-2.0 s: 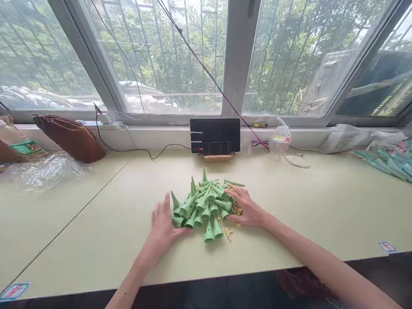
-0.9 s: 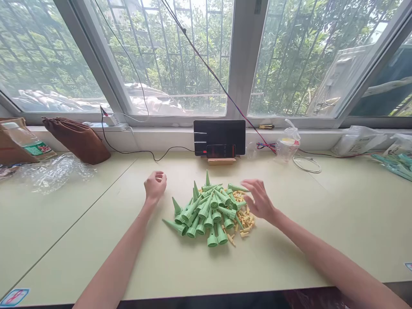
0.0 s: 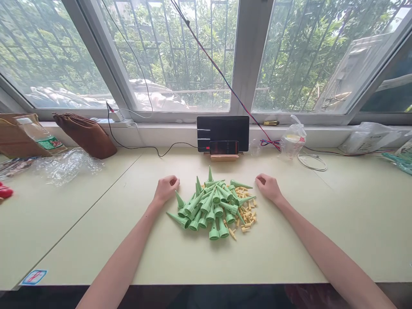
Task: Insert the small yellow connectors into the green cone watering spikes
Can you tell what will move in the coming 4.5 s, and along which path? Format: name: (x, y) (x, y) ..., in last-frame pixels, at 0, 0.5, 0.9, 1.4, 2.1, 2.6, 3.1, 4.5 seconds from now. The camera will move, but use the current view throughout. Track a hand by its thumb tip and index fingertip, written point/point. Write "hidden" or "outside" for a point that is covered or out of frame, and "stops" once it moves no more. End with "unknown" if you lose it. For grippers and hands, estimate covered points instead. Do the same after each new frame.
left hand: (179, 181)/(178, 186) (181, 178)/(178, 187) (178, 177)/(177, 190) (179, 176)/(179, 174) (178, 175)/(179, 177) (160, 164)/(161, 163) (221, 190)/(224, 191) (222, 195)/(226, 191)
right hand: (257, 180)/(256, 183) (257, 180)/(256, 183) (257, 180)/(256, 183) (247, 184)/(246, 185) (256, 177)/(254, 180) (257, 180)/(254, 178) (251, 186)/(249, 183) (209, 251)/(205, 249)

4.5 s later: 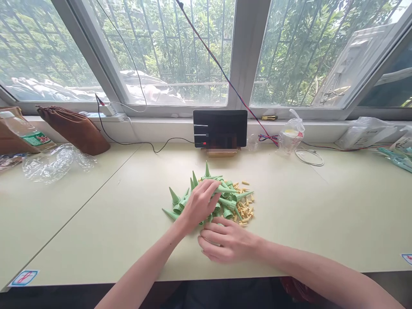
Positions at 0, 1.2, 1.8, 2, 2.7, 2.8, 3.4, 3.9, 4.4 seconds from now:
green cone watering spike: hidden (199, 218) (241, 246) (249, 231) (241, 213) (239, 210) (227, 195) (231, 199) (237, 201)
pile of green cone spikes: (207, 198) (207, 191) stops
pile of yellow connectors: (243, 208) (247, 194) (247, 193) (248, 197) (259, 199) (253, 192) stops
left hand: (219, 191)/(223, 187) (196, 219)/(197, 219) (229, 239)/(227, 237) (238, 228)/(235, 228) (233, 214)/(234, 213) (236, 214)/(236, 212) (233, 201)/(230, 209) (237, 205)/(233, 213) (240, 209)/(240, 214)
right hand: (206, 247)/(202, 245) (239, 216)/(228, 213) (247, 206)/(233, 200) (247, 205)/(234, 198) (258, 191)/(253, 188) (258, 194)/(257, 197) (259, 202)/(259, 205) (260, 199)/(260, 203) (260, 198)/(260, 201)

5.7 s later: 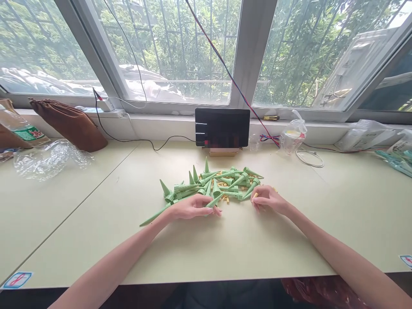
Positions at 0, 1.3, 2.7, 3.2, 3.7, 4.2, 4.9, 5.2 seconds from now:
green cone watering spike: (214, 202) (223, 191) (221, 196) (222, 196) (223, 197) (224, 192) stops
small yellow connector: (256, 196) (231, 198) (228, 199) (228, 200) (229, 199) (232, 199) stops
left hand: (214, 211)/(220, 215) (227, 199)/(229, 198) (229, 200)/(225, 197) (228, 200)/(225, 198) (229, 201)/(226, 198) (225, 198)/(227, 194) (224, 197)/(229, 192) (227, 199)/(228, 192)
right hand: (252, 200)/(255, 204) (233, 201)/(224, 196) (232, 204)/(227, 207) (230, 207)/(226, 207) (232, 203)/(230, 205) (236, 201)/(233, 200) stops

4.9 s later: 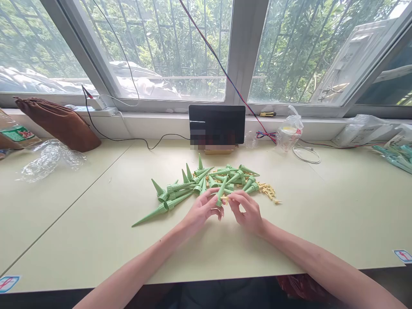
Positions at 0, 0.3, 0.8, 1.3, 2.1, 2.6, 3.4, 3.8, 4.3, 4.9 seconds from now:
green cone watering spike: (221, 192) (220, 192) (219, 190) (219, 190) (221, 190) (219, 190) (220, 191) (220, 193) (223, 196) (230, 201)
left hand: (218, 196)/(223, 191) (221, 198)/(222, 191) (221, 198)/(221, 190) (222, 201)/(221, 190) (221, 201)/(222, 188) (220, 198)/(220, 187) (220, 198)/(221, 191) (222, 201)/(221, 192) (222, 206)/(226, 194) (221, 206)/(230, 199)
right hand: (233, 201)/(228, 200) (232, 202)/(227, 200) (230, 201)/(226, 197) (229, 201)/(225, 201) (231, 198)/(228, 203) (227, 203)/(225, 197) (226, 204)/(227, 205) (228, 203)/(230, 209) (230, 202)/(232, 209) (226, 200)/(231, 205)

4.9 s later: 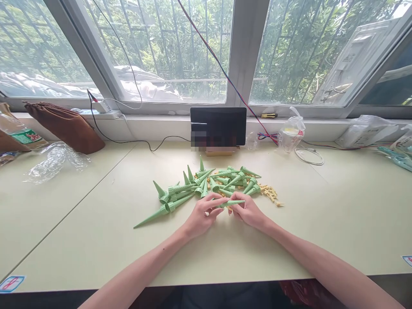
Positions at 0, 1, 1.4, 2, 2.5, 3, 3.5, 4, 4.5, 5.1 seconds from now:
green cone watering spike: (232, 203) (226, 209) (225, 207) (225, 202) (228, 201) (229, 203) (230, 206) (230, 210) (228, 203) (223, 206)
left hand: (223, 208)/(231, 201) (225, 204)/(222, 198) (224, 207)/(224, 195) (222, 206)/(227, 195) (222, 207)/(229, 195) (221, 208)/(229, 197) (222, 209)/(231, 200) (220, 211)/(232, 207) (221, 204)/(219, 211) (226, 213)/(222, 222)
right hand: (228, 202)/(232, 207) (234, 203)/(235, 210) (235, 202)/(234, 207) (236, 203)/(235, 209) (237, 204)/(237, 210) (237, 203)/(237, 210) (237, 203)/(237, 211) (236, 204)/(237, 211) (239, 203)/(238, 208) (234, 209)/(233, 215)

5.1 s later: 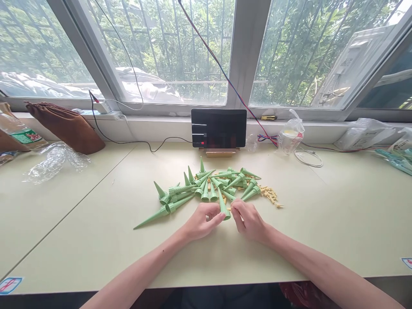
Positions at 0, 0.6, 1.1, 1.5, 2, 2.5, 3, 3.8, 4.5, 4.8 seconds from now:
left hand: (226, 214)/(222, 224) (226, 222)/(220, 225) (222, 220)/(220, 221) (220, 217)/(223, 213) (223, 223)/(222, 218) (220, 210)/(223, 211) (223, 207)/(225, 209) (224, 207)/(227, 205) (227, 219)/(229, 211) (228, 221)/(228, 214)
right hand: (235, 210)/(233, 216) (236, 209)/(236, 215) (234, 210)/(236, 217) (231, 208)/(233, 215) (230, 206)/(233, 213) (228, 207)/(229, 212) (230, 203)/(231, 208) (229, 203)/(234, 214) (229, 204)/(234, 214) (228, 207)/(233, 217)

